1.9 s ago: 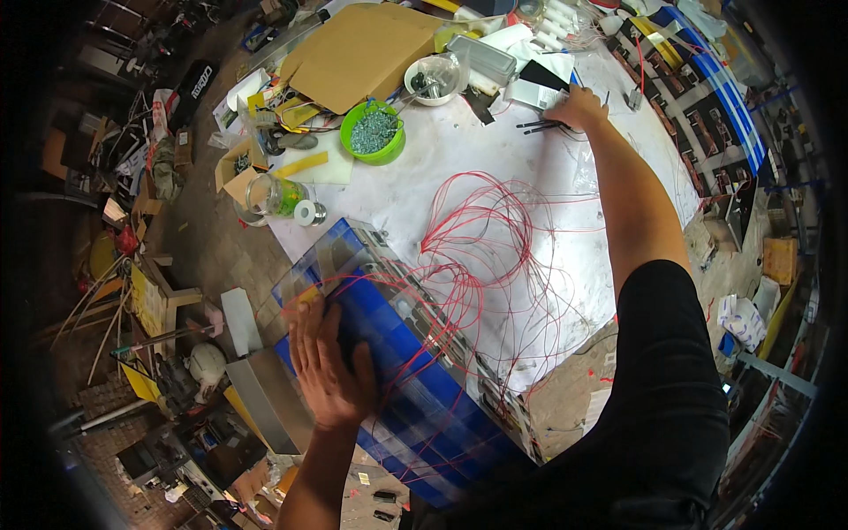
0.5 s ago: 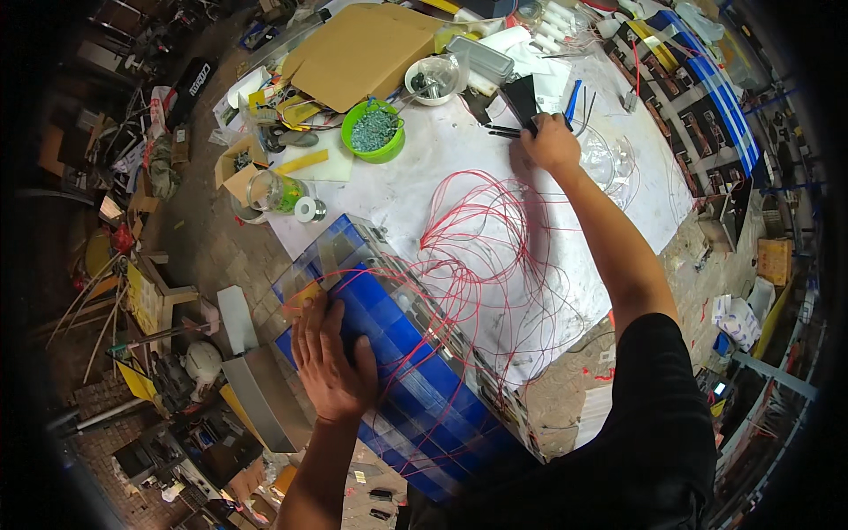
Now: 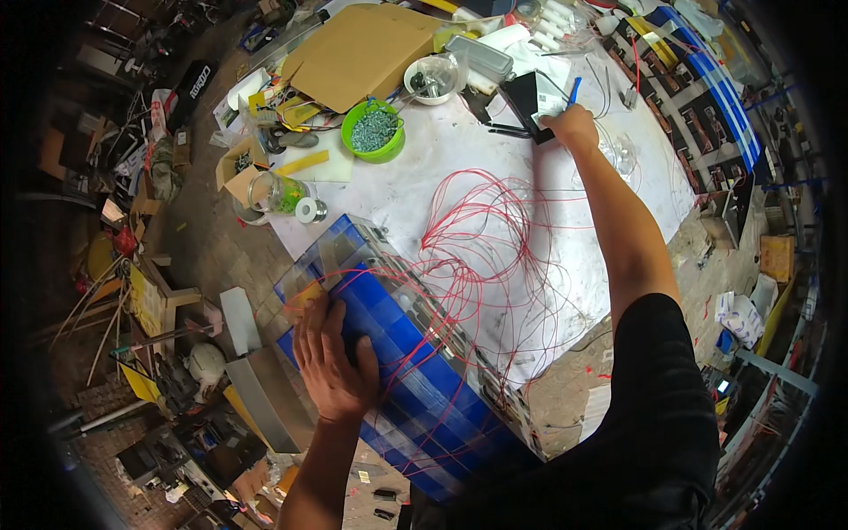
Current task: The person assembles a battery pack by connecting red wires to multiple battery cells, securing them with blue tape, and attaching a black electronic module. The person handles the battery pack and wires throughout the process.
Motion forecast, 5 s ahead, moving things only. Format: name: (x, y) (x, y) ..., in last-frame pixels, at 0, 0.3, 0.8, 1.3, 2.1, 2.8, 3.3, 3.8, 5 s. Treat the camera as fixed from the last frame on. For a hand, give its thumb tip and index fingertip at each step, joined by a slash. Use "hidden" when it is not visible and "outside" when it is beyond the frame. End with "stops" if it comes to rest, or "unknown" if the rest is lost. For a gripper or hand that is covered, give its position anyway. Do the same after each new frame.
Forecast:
black electronic module with blue and black leads: (530, 105) (528, 108) (528, 108) (528, 108) (528, 106) (584, 33) outside outside (232, 285)
small white packet: (553, 93) (547, 83) (548, 86) (480, 69) stops
left hand: (362, 338)/(338, 302) (361, 338)/(338, 302) (360, 338)/(338, 302) (363, 338)/(340, 304) (364, 335)/(345, 302) (373, 326)/(336, 293) (298, 415)/(200, 369) (264, 502)/(166, 480) (220, 235)/(272, 225)
right hand: (541, 121)/(565, 120) (546, 117)/(555, 112) (555, 110)/(555, 108) (544, 73)/(553, 72) (540, 120)/(558, 95) (789, 134)/(568, 31) outside/(418, 421) outside/(252, 432) (239, 348)/(256, 342)

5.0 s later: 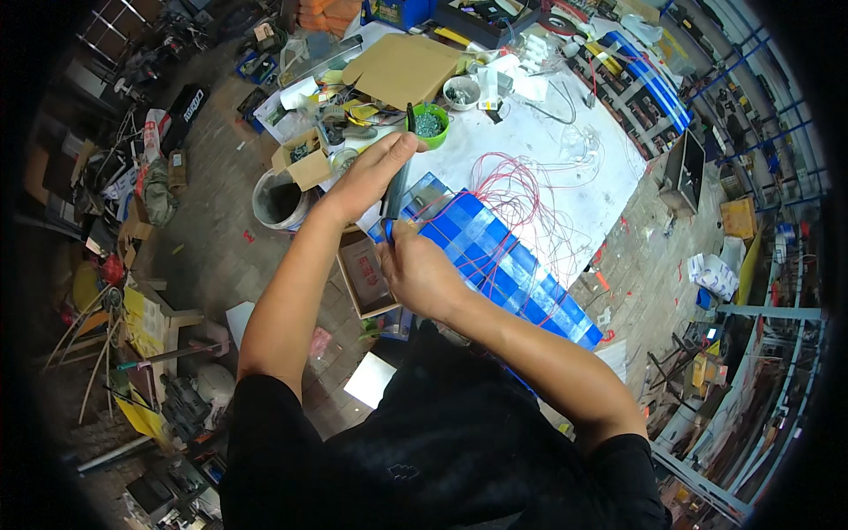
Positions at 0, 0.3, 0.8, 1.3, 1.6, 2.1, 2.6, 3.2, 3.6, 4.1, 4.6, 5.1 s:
black electronic module with blue and black leads: (396, 185) (369, 191) (380, 186) (355, 183) (364, 186) (371, 189) (382, 190) (393, 200) (400, 199) (380, 187) (337, 193) (358, 196)
left hand: (411, 141)/(422, 151) (379, 152)/(384, 155) (391, 155)/(395, 156) (325, 163)/(341, 149) (336, 170)/(355, 150) (339, 178)/(354, 157) (337, 189)/(348, 179) (347, 213)/(365, 204) (353, 234)/(363, 230) (381, 200)/(370, 186) (321, 190)/(317, 189) (317, 185)/(325, 188)
right hand: (382, 246)/(394, 243) (368, 271)/(369, 264) (391, 295)/(390, 275) (413, 285)/(413, 277) (417, 292)/(415, 281) (444, 282)/(439, 270) (495, 228)/(490, 215) (437, 179)/(429, 185) (452, 159)/(438, 180) (428, 136)/(414, 161) (536, 229)/(524, 230) (578, 303)/(568, 297)

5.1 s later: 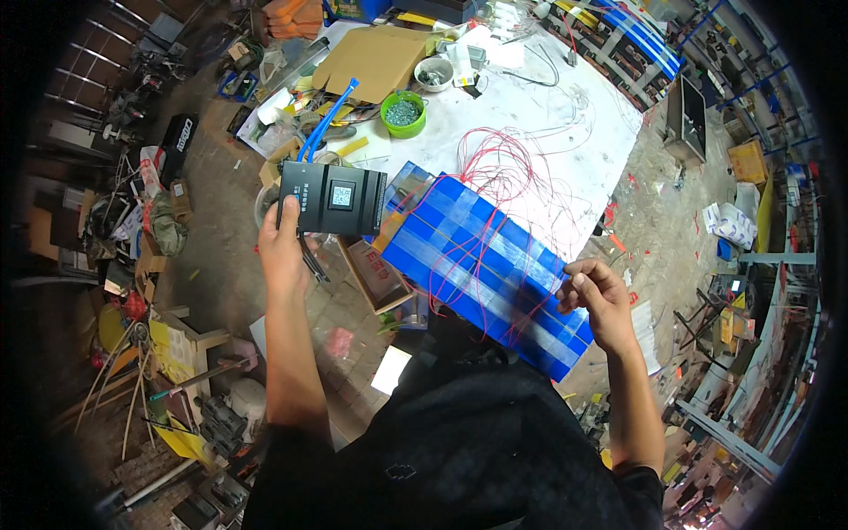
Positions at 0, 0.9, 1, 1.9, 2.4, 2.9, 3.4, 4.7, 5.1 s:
black electronic module with blue and black leads: (334, 199) (410, 229) (411, 235) (410, 251) (408, 248) (377, 247) (364, 212) (378, 188) (370, 178)
left hand: (291, 197)/(301, 197) (382, 214)/(387, 214) (388, 223)/(388, 222) (389, 238)/(381, 227) (388, 220)/(382, 216) (355, 190)/(363, 205) (340, 175)/(353, 183) (351, 211)/(358, 210) (342, 206)/(354, 212)
right hand: (576, 276)/(566, 271) (519, 287)/(516, 280) (509, 285)/(508, 279) (474, 285)/(473, 274) (474, 284)/(474, 273) (479, 279)/(477, 270) (482, 275)/(479, 268) (350, 225)/(347, 204) (331, 222)/(333, 213)

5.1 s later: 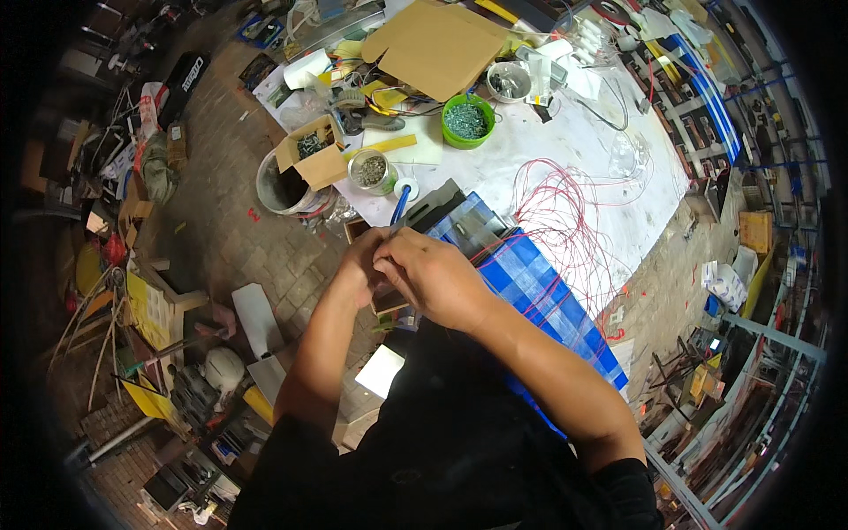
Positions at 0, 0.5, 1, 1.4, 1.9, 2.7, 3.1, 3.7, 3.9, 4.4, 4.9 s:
black electronic module with blue and black leads: (432, 209) (434, 194) (439, 203) (446, 208) (435, 223) (437, 221) (435, 222) (435, 218) (429, 218) (393, 192) (390, 174)
left hand: (384, 228)/(397, 236) (396, 225)/(406, 230) (395, 233)/(408, 237) (398, 240)/(414, 236) (411, 234)/(422, 234) (430, 226)/(428, 223) (424, 231)/(426, 225) (413, 248)/(435, 213) (406, 253)/(431, 209) (377, 242)/(403, 178) (368, 191)/(366, 164)
right hand: (385, 270)/(388, 259) (391, 251)/(394, 243) (395, 234)/(400, 233) (402, 237)/(407, 233) (464, 267)/(456, 252) (501, 299)/(497, 291) (497, 302)/(496, 293) (494, 300)/(495, 292) (495, 294)/(495, 281) (423, 221)/(421, 177) (433, 178)/(428, 159)

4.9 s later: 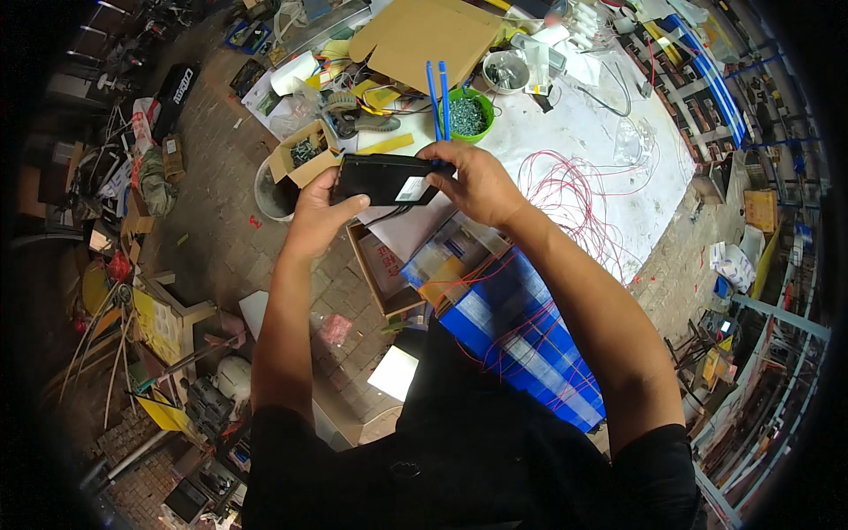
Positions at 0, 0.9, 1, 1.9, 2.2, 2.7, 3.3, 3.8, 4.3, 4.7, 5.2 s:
black electronic module with blue and black leads: (388, 180) (436, 228) (436, 228) (439, 226) (434, 229) (426, 233) (426, 217) (428, 213) (433, 215) (432, 217) (440, 226)
left hand: (366, 200)/(362, 171) (418, 239)/(424, 229) (420, 237)/(427, 228) (420, 248)/(434, 223) (412, 252)/(434, 222) (407, 257)/(429, 225) (449, 202)/(441, 214) (446, 201)/(446, 200) (450, 204)/(453, 200) (451, 208)/(451, 202) (432, 217)/(421, 235)
right hand: (433, 182)/(427, 162) (462, 206)/(455, 203) (462, 206)/(455, 202) (473, 171)/(476, 170) (473, 180)/(483, 182) (476, 187)/(473, 191) (474, 194)/(473, 198) (469, 196)/(473, 202) (474, 197)/(469, 205) (477, 200)/(467, 201) (489, 188)/(484, 182)

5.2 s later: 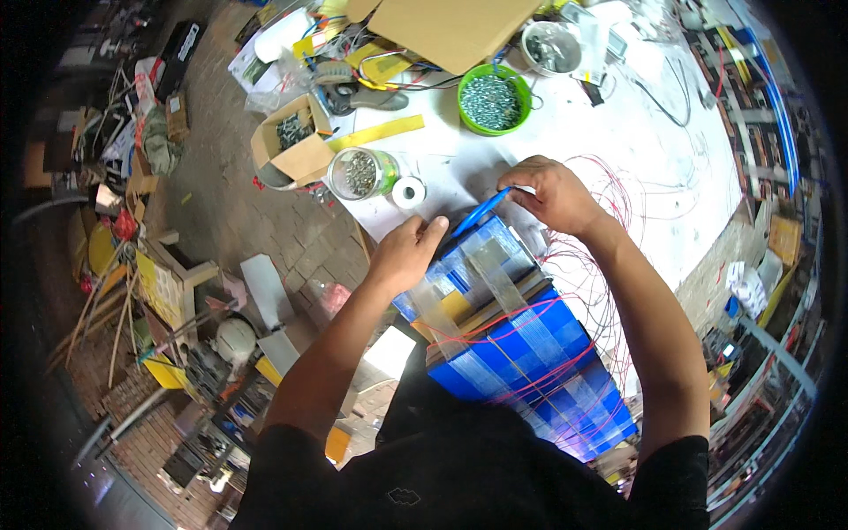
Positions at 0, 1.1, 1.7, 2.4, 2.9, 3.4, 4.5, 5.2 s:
black electronic module with blue and black leads: (448, 236) (452, 240) (454, 238) hidden hidden (587, 426) (571, 468) (511, 484)
left hand: (439, 224)/(425, 239) (459, 213)/(454, 220) (458, 209)/(457, 215) (416, 231)/(415, 191) (572, 257)/(573, 222) (581, 355)/(604, 336) (551, 482)/(586, 453) (470, 483)/(463, 448)
right hand: (514, 198)/(508, 189) (525, 195)/(516, 186) (522, 199)/(515, 188) (445, 261)/(435, 240) (546, 460)/(568, 454) (589, 498)/(631, 438) (581, 464)/(604, 447) (524, 490)/(546, 460)

